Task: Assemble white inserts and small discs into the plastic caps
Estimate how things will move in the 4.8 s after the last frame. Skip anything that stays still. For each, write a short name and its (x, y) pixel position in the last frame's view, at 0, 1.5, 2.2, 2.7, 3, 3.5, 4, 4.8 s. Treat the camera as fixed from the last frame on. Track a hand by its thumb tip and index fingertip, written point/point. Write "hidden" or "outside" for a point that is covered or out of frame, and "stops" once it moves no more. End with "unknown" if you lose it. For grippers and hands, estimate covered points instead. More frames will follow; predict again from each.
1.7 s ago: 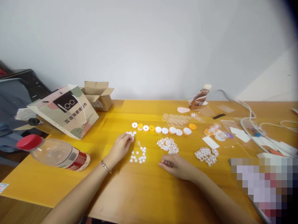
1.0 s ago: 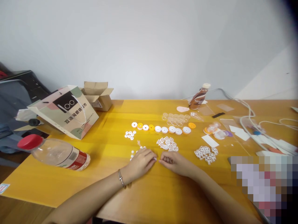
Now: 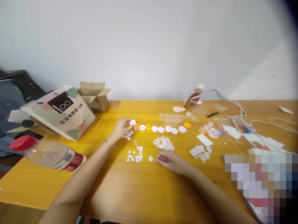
white plastic cap: (133, 123) (151, 159) (152, 158) (152, 158) (152, 158) (153, 156) stops
left hand: (135, 126)/(134, 123) (135, 144)/(136, 145) (148, 157)/(148, 157) (149, 158)/(149, 158) (149, 159)/(150, 158) (148, 160)/(153, 157) (148, 158)/(152, 154) (147, 158)/(152, 155)
right hand: (157, 160)/(159, 163) (157, 155)/(159, 160) (152, 162)/(150, 155) (152, 161)/(150, 154) (152, 162)/(150, 154) (152, 161)/(151, 154) (153, 157)/(152, 153) (155, 156)/(153, 153)

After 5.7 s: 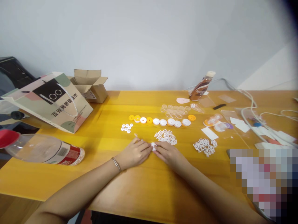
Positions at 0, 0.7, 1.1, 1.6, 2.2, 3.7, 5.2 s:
left hand: (149, 152)/(154, 148) (152, 148)/(153, 146) (153, 147)/(154, 146) (143, 141)/(146, 139) (141, 145)/(142, 144) (147, 151)/(153, 146) (142, 143)/(144, 141)
right hand: (156, 150)/(153, 150) (155, 150)/(152, 150) (156, 151)/(153, 147) (157, 147)/(157, 141) stops

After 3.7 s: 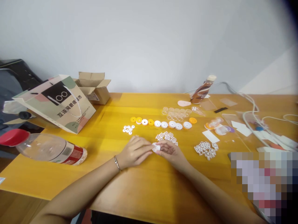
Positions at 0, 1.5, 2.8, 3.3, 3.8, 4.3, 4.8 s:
left hand: (148, 152)/(154, 147) (143, 145)/(145, 143) (154, 147)/(154, 147) (154, 147)/(154, 147) (152, 144)/(153, 144) (151, 142)/(151, 142) (154, 148)/(155, 145)

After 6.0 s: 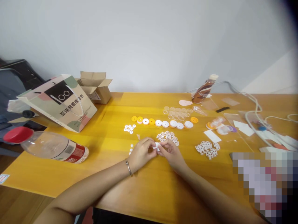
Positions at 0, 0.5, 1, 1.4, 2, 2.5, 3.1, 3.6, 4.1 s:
white plastic cap: (173, 123) (173, 123) (173, 123) (173, 123) (173, 123) (173, 123) (175, 124) (180, 123) (179, 123)
left hand: (155, 149)/(156, 148) (155, 146)/(157, 147) (155, 146)/(157, 148) (155, 146)/(156, 146) (155, 147)/(157, 144) (155, 148)/(160, 146) (174, 128)/(176, 121) (181, 128)/(182, 121) (169, 127)/(172, 115)
right hand: (158, 145)/(162, 146) (159, 144)/(163, 145) (159, 145)/(162, 145) (159, 146)/(162, 145) (160, 149)/(157, 137) (161, 146)/(160, 136) (160, 151)/(158, 142) stops

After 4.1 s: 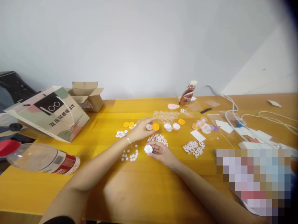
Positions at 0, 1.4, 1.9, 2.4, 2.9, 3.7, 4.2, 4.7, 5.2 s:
orange plastic cap: (156, 126) (144, 147) (145, 150) (145, 150) (144, 150) (140, 147) (144, 171) stops
left hand: (156, 130)/(158, 119) (145, 153)/(147, 143) (146, 156)/(147, 145) (147, 156)/(147, 145) (147, 156)/(147, 146) (143, 152)/(143, 144) (148, 183)/(147, 168) (144, 153)/(146, 150) (146, 151)/(147, 149)
right hand: (149, 155)/(147, 146) (148, 153)/(149, 148) (147, 155)/(147, 149) (147, 155)/(147, 148) (147, 155)/(146, 150) (147, 153)/(148, 146) (150, 149)/(149, 142) stops

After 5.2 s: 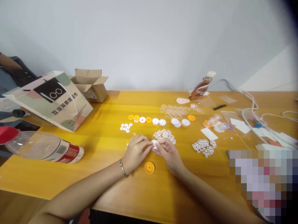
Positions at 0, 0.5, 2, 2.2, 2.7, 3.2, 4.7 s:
white plastic cap: (155, 144) (155, 145) (157, 140) (158, 139) (155, 142) (154, 147) (154, 152)
orange plastic cap: (150, 167) (150, 167) (150, 167) (151, 168) (148, 140) (150, 148) (150, 151)
left hand: (153, 147)/(153, 144) (152, 145)/(153, 145) (156, 167)/(154, 158) (154, 174)/(156, 166) (147, 144)/(150, 136) (149, 152)/(157, 144) (151, 160)/(153, 147)
right hand: (156, 143)/(160, 145) (156, 144)/(159, 144) (159, 144)/(157, 135) (159, 144)/(157, 134) (156, 147)/(154, 137) (153, 154)/(149, 140) (153, 155)/(147, 147)

